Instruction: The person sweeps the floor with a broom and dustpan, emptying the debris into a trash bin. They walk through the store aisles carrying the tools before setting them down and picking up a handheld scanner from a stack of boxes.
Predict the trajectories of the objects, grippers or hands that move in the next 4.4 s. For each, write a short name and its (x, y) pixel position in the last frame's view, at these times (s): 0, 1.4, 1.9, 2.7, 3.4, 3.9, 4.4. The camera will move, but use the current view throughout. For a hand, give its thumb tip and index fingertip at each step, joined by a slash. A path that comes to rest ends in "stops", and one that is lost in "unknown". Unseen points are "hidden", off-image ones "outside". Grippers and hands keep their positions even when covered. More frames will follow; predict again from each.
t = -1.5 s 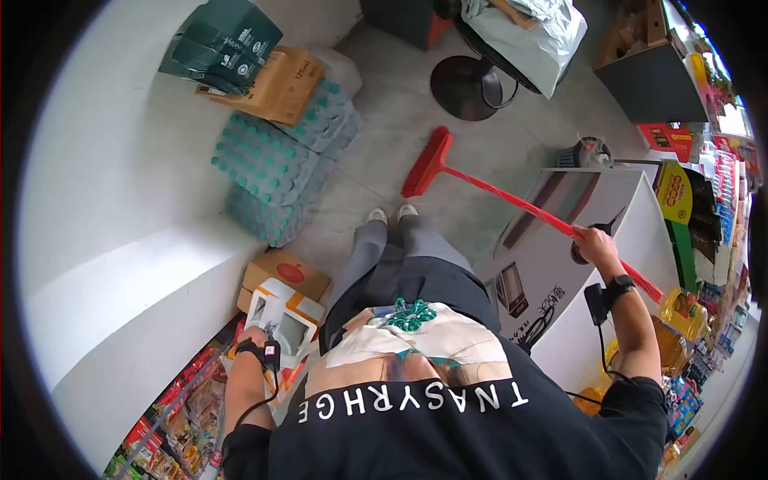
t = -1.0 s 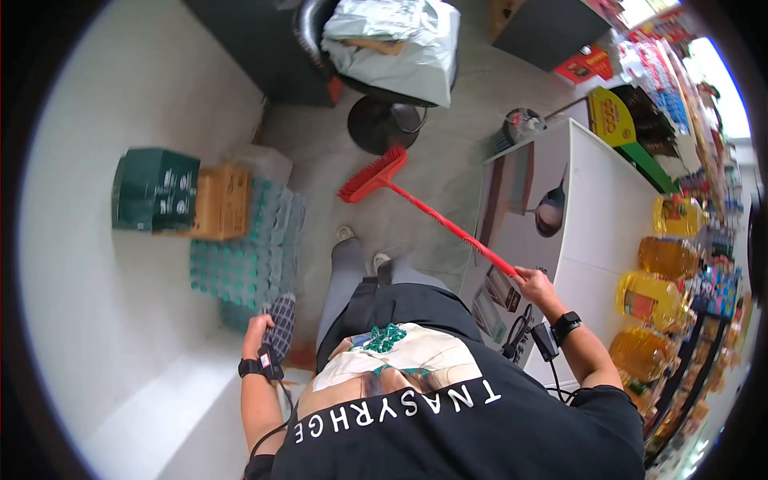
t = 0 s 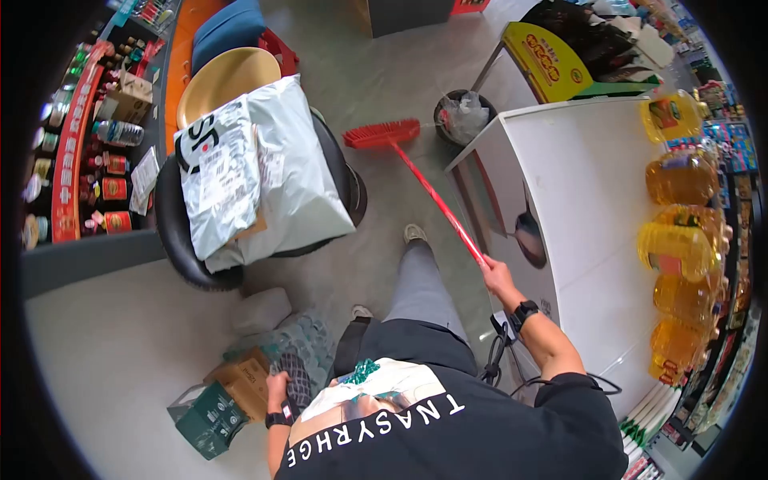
red broom: (430, 190) (430, 289) (428, 342) (442, 369) outside (444, 435) (476, 440)
dark checked cloth: (294, 379) (271, 349) (271, 366) (319, 385) (418, 473) outside (423, 476)
left hand: (286, 378)/(286, 371) (265, 345)/(265, 334) (267, 365)/(269, 356) (316, 382)/(317, 352) (432, 479)/(448, 461) outside (434, 472)/(443, 469)
right hand: (480, 262)/(484, 254) (463, 368)/(469, 358) (450, 418)/(457, 409) (440, 434)/(444, 427) outside/(460, 477) (435, 378)/(433, 378) (480, 409)/(479, 410)

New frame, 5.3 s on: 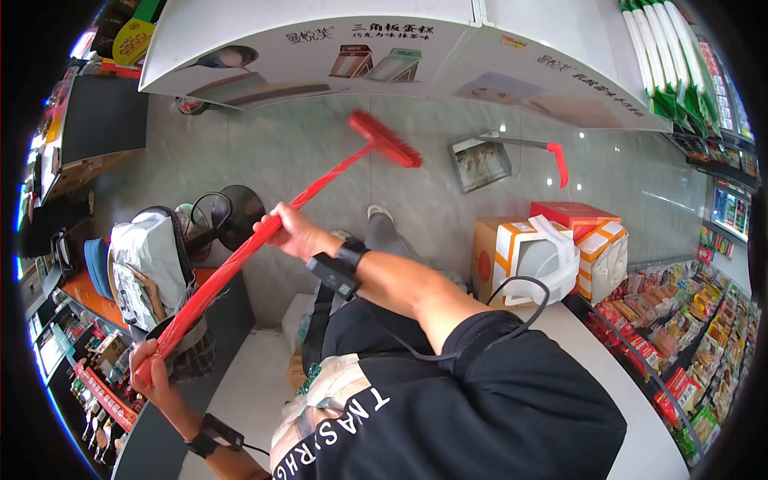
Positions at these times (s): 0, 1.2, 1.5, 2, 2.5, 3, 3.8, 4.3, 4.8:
red broom: (300, 199) (222, 252) (250, 224) (188, 274) (272, 199) (305, 198) (312, 227) (330, 184) (284, 233)
dark checked cloth: (192, 352) (183, 380) (235, 356) (220, 424) (277, 362) (341, 382) (345, 384) (346, 379) (384, 384)
left hand: (158, 359)/(151, 345) (168, 386)/(160, 380) (218, 362)/(211, 358) (219, 446)/(200, 442) (294, 322)/(272, 301) (341, 380)/(325, 374) (341, 381)/(327, 377) (343, 379)/(328, 375) (379, 389)/(366, 390)
right hand: (274, 209)/(270, 213) (226, 256)/(228, 263) (264, 229)/(268, 238) (208, 282)/(213, 293) (283, 204)/(294, 206) (344, 187)/(354, 188) (351, 193)/(349, 180) (358, 133)/(356, 123) (273, 174)/(272, 167)

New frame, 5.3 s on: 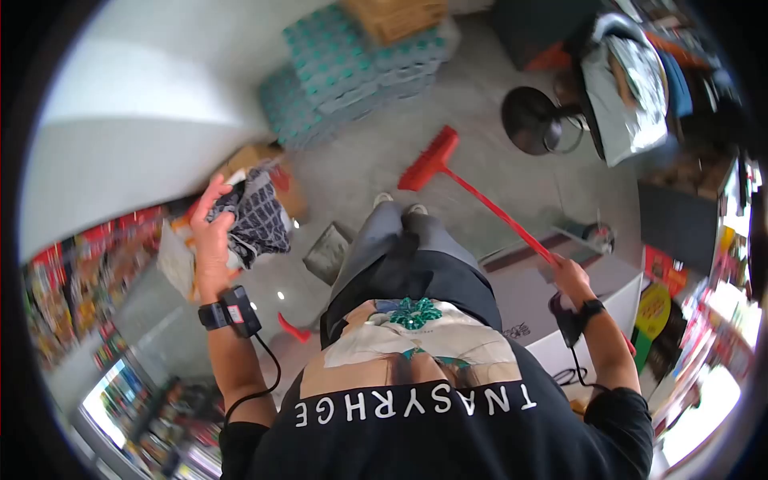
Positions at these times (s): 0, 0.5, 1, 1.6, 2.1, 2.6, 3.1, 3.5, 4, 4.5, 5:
red broom: (494, 210) (463, 184) (444, 199) (523, 247) (571, 263) (542, 259) (482, 230) (496, 255) (424, 244) (445, 278) (413, 235)
dark checked cloth: (253, 218) (289, 353) (312, 326) (315, 299) (349, 245) (434, 128) (454, 120) (464, 123) (466, 124) (454, 114) (451, 114)
gray dustpan with red grip: (329, 254) (329, 254) (324, 257) (328, 242) (402, 182) (461, 168) (468, 167) (463, 180) (453, 184) (446, 179) (444, 166)
left hand: (227, 217)/(227, 187) (281, 329)/(271, 323) (303, 306)/(301, 312) (315, 274)/(316, 273) (382, 231)/(368, 223) (460, 187)/(450, 172) (467, 182)/(462, 167) (462, 171)/(465, 161) (464, 167)/(469, 160) (454, 158)/(456, 154) (446, 161)/(448, 154)
right hand: (560, 267)/(558, 259) (538, 228)/(535, 222) (511, 237)/(515, 231) (566, 301)/(567, 299) (585, 319)/(592, 316) (521, 313)/(519, 315) (424, 261)/(421, 270) (453, 279)/(451, 286) (360, 307)/(363, 308) (377, 310)/(379, 310) (343, 301)/(347, 301)

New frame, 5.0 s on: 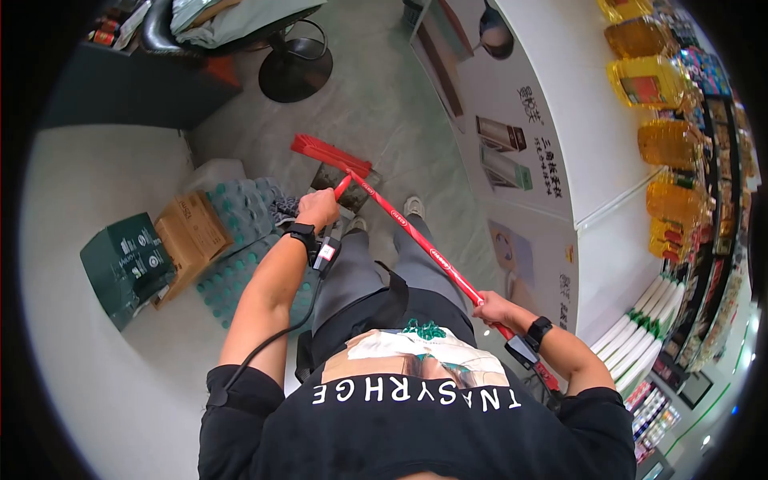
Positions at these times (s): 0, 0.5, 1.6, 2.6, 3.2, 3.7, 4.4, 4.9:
red broom: (414, 234) (446, 132) (463, 254) (470, 269) (436, 256) (481, 282) (481, 257) (514, 333)
dark checked cloth: (286, 206) (312, 262) (366, 308) (396, 330) (406, 342) (410, 337) (461, 334) (463, 347)
gray dustpan with red grip: (343, 185) (352, 193) (368, 274) (383, 302) (389, 313) (397, 314) (434, 325) (430, 340)
left hand: (334, 205)/(328, 200) (353, 249)/(353, 241) (391, 282)/(388, 277) (412, 305)/(407, 299) (418, 314)/(411, 312) (423, 316)/(416, 312) (451, 332)/(443, 330) (456, 341)/(447, 336)
right hand: (473, 312)/(474, 306) (504, 176)/(505, 172) (534, 286)/(528, 270) (542, 285)/(534, 269) (486, 261)/(476, 247) (538, 305)/(534, 291) (509, 271)/(504, 258) (558, 357)/(556, 345)

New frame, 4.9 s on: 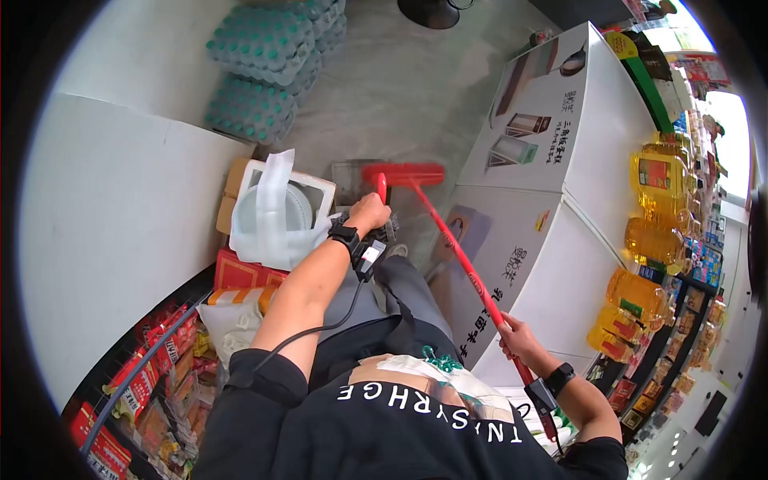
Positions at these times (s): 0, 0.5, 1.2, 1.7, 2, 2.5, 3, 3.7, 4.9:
red broom: (458, 252) (477, 243) (432, 266) (438, 367) (461, 347) (401, 333) (374, 378) (370, 424) (363, 458)
dark checked cloth: (382, 234) (380, 294) (363, 323) (333, 326) (361, 373) (330, 420) (293, 436) outside outside
gray dustpan with red grip: (359, 184) (385, 246) (355, 283) (359, 300) (369, 334) (334, 377) (319, 417) (329, 476) outside
left hand: (384, 209)/(376, 205) (387, 275)/(379, 268) (370, 305)/(365, 298) (370, 322)/(365, 312) (365, 359)/(361, 352) (336, 413)/(333, 407) (322, 446)/(318, 441) outside/(302, 479) outside
right hand: (501, 324)/(499, 313) (492, 291)/(490, 278) (440, 296)/(444, 283) (462, 411)/(461, 398) (470, 375)/(468, 360) (406, 351)/(411, 336) (387, 410)/(391, 398) (379, 457)/(381, 448) (369, 477)/(372, 471)

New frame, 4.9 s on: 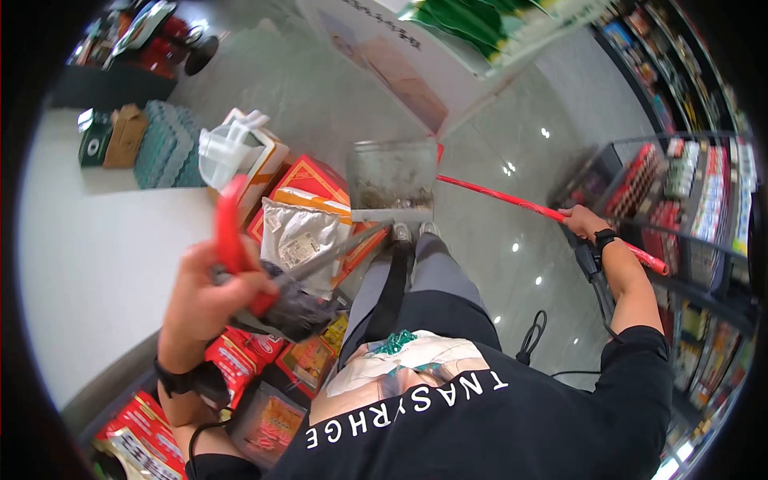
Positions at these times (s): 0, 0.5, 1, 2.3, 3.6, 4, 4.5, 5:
red broom: (526, 204) (489, 218) (531, 248) (568, 274) (563, 231) (609, 214) (621, 178) (586, 204)
dark checked cloth: (288, 311) (254, 235) (298, 224) (475, 354) (515, 418) (515, 385) (546, 351) (483, 277)
gray dustpan with red grip: (391, 182) (415, 144) (443, 172) (542, 285) (538, 334) (538, 323) (571, 286) (542, 244)
left hand: (257, 283)/(255, 276) (227, 179)/(227, 168) (293, 153)/(290, 148) (483, 319)/(475, 311) (500, 417)/(493, 414) (510, 375)/(506, 373) (541, 345)/(537, 344) (516, 277)/(508, 272)
right hand: (567, 218)/(561, 209) (526, 246)/(520, 239) (565, 272)/(560, 264) (605, 307)/(603, 299) (597, 219)/(591, 215) (637, 210)/(633, 203) (638, 188)/(641, 188) (589, 220)/(583, 218)

